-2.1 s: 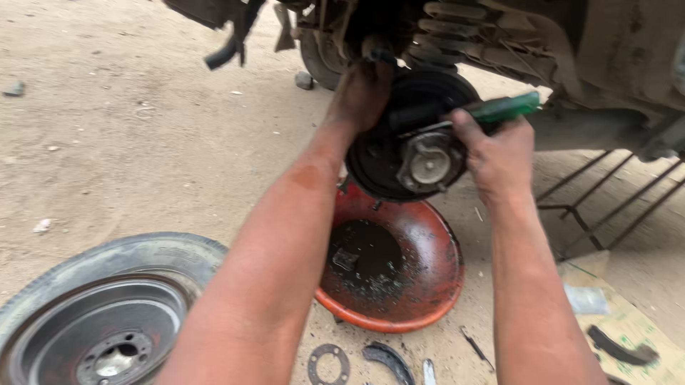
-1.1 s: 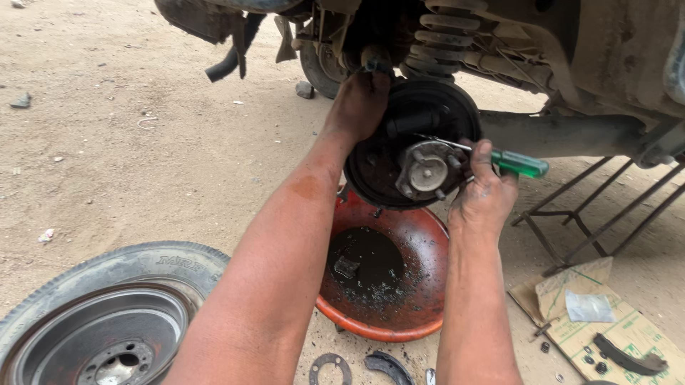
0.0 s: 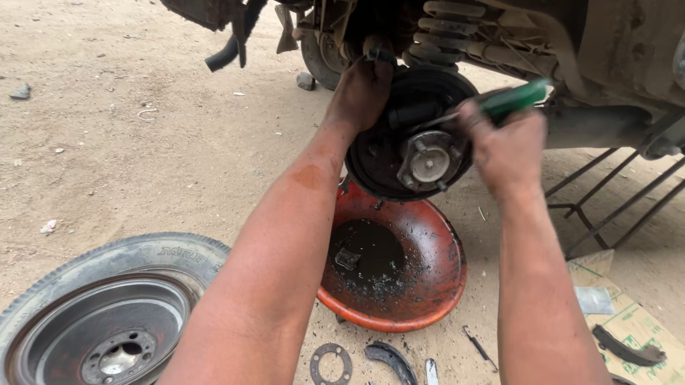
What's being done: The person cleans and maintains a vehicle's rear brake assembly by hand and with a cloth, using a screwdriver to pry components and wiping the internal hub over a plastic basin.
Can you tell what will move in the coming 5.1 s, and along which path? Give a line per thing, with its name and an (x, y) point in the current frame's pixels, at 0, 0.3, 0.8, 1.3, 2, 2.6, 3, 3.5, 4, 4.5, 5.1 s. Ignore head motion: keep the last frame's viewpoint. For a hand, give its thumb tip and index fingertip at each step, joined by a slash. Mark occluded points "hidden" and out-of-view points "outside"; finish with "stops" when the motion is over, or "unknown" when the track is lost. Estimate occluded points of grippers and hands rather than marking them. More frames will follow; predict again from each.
green-handled screwdriver: (492, 106) (474, 91) (381, 110) (567, 114) (515, 151) (508, 198) (493, 174) (512, 164) (533, 170) (507, 158) (518, 162)
left hand: (383, 56)/(381, 70) (385, 58)/(383, 71) (390, 73)/(387, 77) (388, 56)/(385, 67) (384, 58)/(381, 77) stops
right hand: (463, 105)/(468, 106) (437, 93)/(457, 101) (381, 130)/(372, 110) (540, 98)/(538, 105) (496, 142)/(504, 142) (496, 180)/(490, 185) (475, 166)/(470, 174) (486, 162)/(483, 163) (504, 157)/(502, 158) (494, 154)/(490, 159) (485, 152)/(484, 153)

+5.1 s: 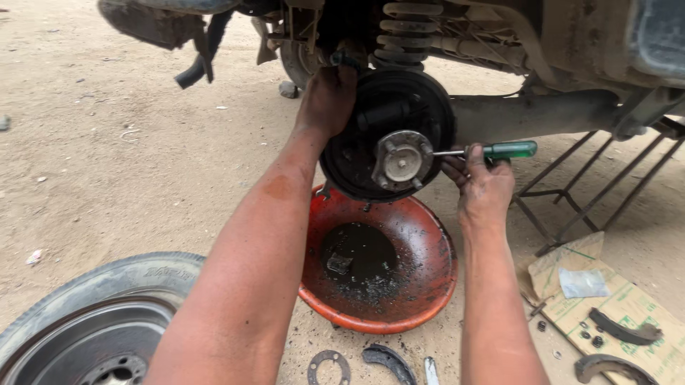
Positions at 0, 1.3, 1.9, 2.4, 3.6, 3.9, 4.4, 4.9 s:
green-handled screwdriver: (490, 152) (428, 215) (423, 217) (442, 346) hidden hidden hidden hidden
blue-grey cloth rag: (346, 60) (346, 57) (346, 58) (304, 92) (374, 213) (336, 199) (359, 211) (405, 221)
left hand: (346, 60)/(345, 79) (350, 59)/(349, 75) (349, 61)/(348, 80) (298, 86)/(311, 105) (358, 59)/(355, 58) (356, 57)/(353, 66) (357, 60)/(358, 80) (359, 62)/(355, 78)
right hand: (456, 146)/(458, 146) (423, 210)/(419, 209) (400, 202)/(400, 206) (424, 358)/(431, 332) (378, 230)/(372, 221) (323, 206)/(350, 175) (344, 235)/(353, 223) (405, 212)/(422, 209)

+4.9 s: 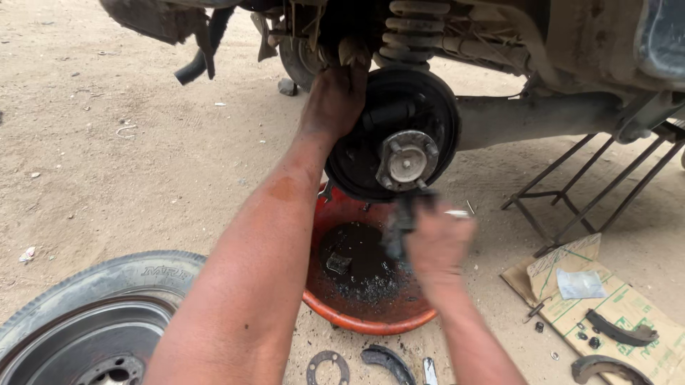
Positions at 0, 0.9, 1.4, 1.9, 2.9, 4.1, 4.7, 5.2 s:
blue-grey cloth rag: (405, 219) (329, 193) (406, 223) (435, 259) (408, 204) (397, 198) (441, 86) (455, 80)
left hand: (362, 58)/(357, 74) (356, 55)/(351, 78) (315, 94)/(327, 94) (330, 185)/(330, 188) (352, 295)/(353, 298) (385, 33)/(377, 47) (376, 27)/(372, 41) (379, 27)/(374, 42)
right hand: (405, 211)/(421, 207) (331, 222)/(334, 182) (424, 224)/(419, 210) (470, 243)/(455, 238) (413, 213)/(418, 205) (400, 207)/(413, 202) (447, 135)/(434, 107) (455, 106)/(448, 84)

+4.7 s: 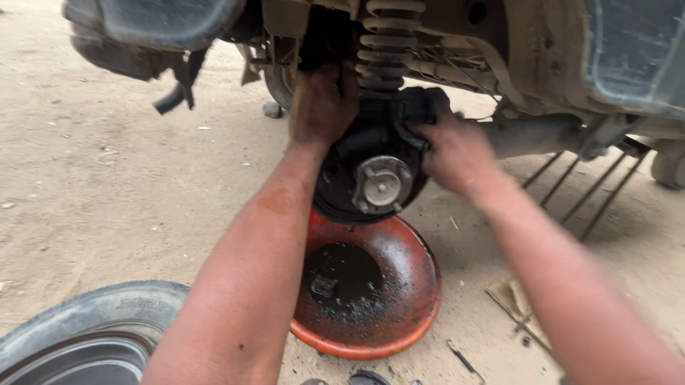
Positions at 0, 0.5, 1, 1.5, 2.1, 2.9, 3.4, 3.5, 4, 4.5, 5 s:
blue-grey cloth rag: (415, 112) (426, 109) (436, 151) (429, 130) (419, 131) (432, 176) (404, 184) (408, 182) (384, 128) (371, 123) (365, 94)
flat metal blade: outside outside outside outside outside outside outside outside outside outside (505, 295)
left hand: (349, 62)/(346, 74) (351, 63)/(348, 75) (348, 64)/(346, 76) (346, 65)/(347, 75) (345, 64)/(346, 74) (348, 65)/(347, 76) (346, 64)/(344, 75) (346, 63)/(344, 74) (372, 89)/(344, 48) (344, 80)/(326, 69) (344, 67)/(303, 31)
right hand: (423, 159)/(410, 132) (427, 133)/(420, 112) (444, 173)/(439, 168) (437, 192)/(433, 163) (427, 159)/(403, 127) (430, 190)/(438, 168) (419, 150)/(400, 138) (419, 153)/(395, 142) (421, 80)/(411, 68) outside/(426, 368) (519, 285)/(515, 279)

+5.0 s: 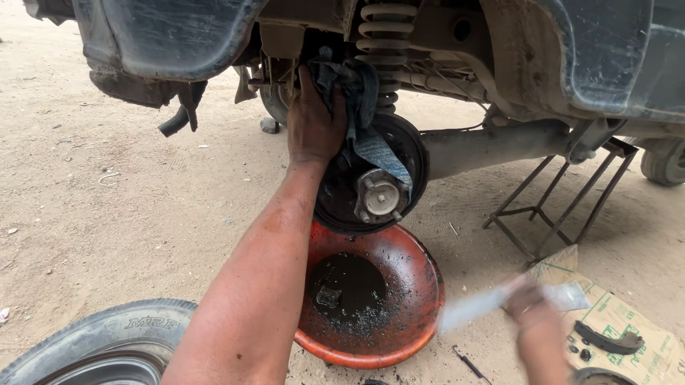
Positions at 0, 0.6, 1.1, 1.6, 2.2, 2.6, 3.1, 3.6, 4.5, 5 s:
blue-grey cloth rag: (359, 112) (337, 115) (353, 117) (371, 126) (354, 133) stops
flat metal blade: (503, 298) (468, 203) (409, 41) (502, 96) (424, 155) (423, 149) (427, 127) (426, 126) (421, 133) (431, 132)
left hand: (338, 88)/(298, 58) (335, 90)/(303, 60) (367, 96)/(333, 63) (380, 109)/(361, 74) (332, 92)/(322, 90) stops
right hand: (517, 288)/(513, 283) (368, 165)/(370, 156) (375, 130)/(366, 108) (495, 88)/(479, 90) (418, 164)/(423, 148) (425, 162)/(419, 148) (416, 142)/(404, 140) (402, 147)/(398, 140) (406, 141)/(404, 133) (419, 139)/(402, 136)

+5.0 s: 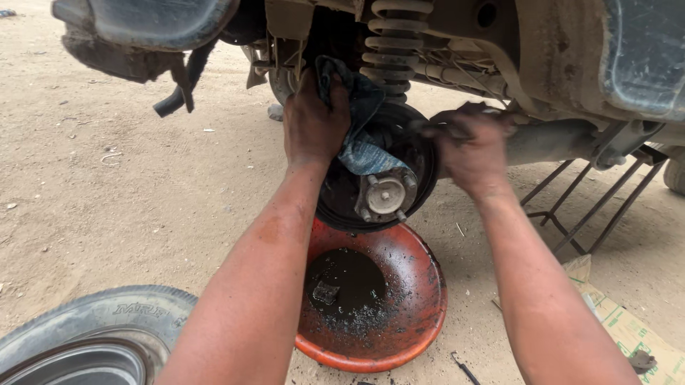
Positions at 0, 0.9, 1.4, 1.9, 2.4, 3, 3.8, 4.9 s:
blue-grey cloth rag: (360, 120) (346, 115) (352, 121) (354, 121) (356, 119) (342, 167) (324, 232) (320, 128)
flat metal blade: (444, 127) (427, 177) (421, 208) (419, 167) (421, 201) (426, 184) (438, 189) (441, 167)
left hand: (336, 80)/(325, 78) (315, 75)/(315, 72) (324, 82)/(319, 73) (326, 85)/(316, 74) (327, 87)/(314, 76) (304, 102)/(306, 123) (314, 114)/(317, 131) (329, 119)/(316, 137)
right hand: (429, 135)/(411, 131) (427, 182)/(436, 160) (410, 197)/(415, 183) (410, 192)/(415, 181) (411, 200)/(415, 185) (418, 183)/(420, 172) (420, 180)/(425, 183) (426, 162)/(435, 163)

